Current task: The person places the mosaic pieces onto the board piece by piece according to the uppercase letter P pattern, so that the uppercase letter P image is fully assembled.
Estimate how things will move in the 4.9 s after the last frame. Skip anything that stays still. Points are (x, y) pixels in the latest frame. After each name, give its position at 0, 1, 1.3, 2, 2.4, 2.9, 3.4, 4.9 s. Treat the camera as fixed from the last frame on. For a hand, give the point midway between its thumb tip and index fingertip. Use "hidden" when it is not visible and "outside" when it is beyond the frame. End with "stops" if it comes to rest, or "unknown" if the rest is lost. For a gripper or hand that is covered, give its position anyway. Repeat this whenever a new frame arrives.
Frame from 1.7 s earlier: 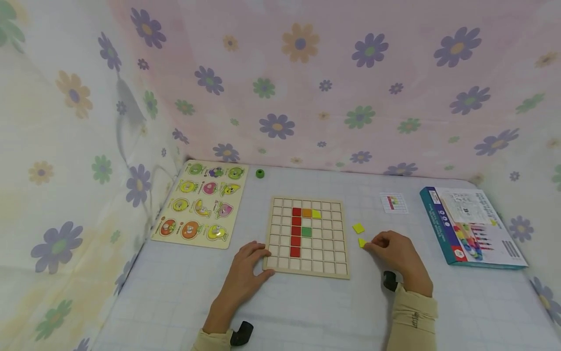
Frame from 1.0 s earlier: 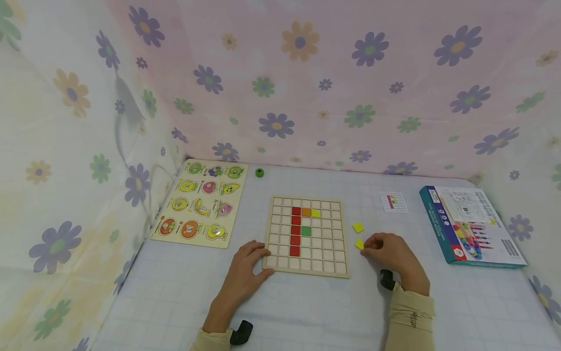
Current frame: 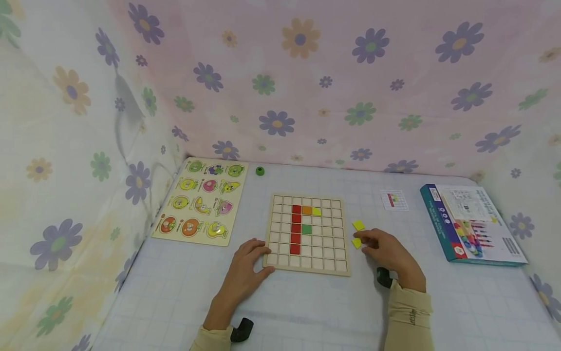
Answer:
yellow quarter-circle mosaic tile: (357, 243) (357, 240) (357, 238) (330, 233) (323, 233) (318, 232) stops
right hand: (364, 245) (359, 244) (359, 242) (333, 237) (327, 236) (321, 235) stops

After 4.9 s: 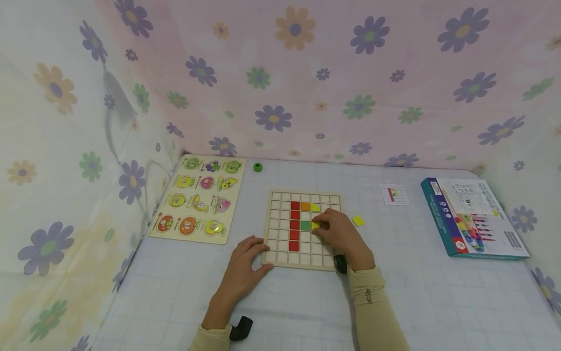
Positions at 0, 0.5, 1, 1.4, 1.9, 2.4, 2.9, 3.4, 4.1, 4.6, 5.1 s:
yellow square mosaic tile: (359, 220) (359, 220) (359, 220) (359, 220) (357, 219) (357, 220) (358, 221) (356, 222) (356, 222) (355, 219) (341, 211)
right hand: (318, 229) (319, 228) (319, 228) (322, 225) (360, 218) (364, 221) (367, 224) (364, 223) (364, 223) (364, 220) (349, 212)

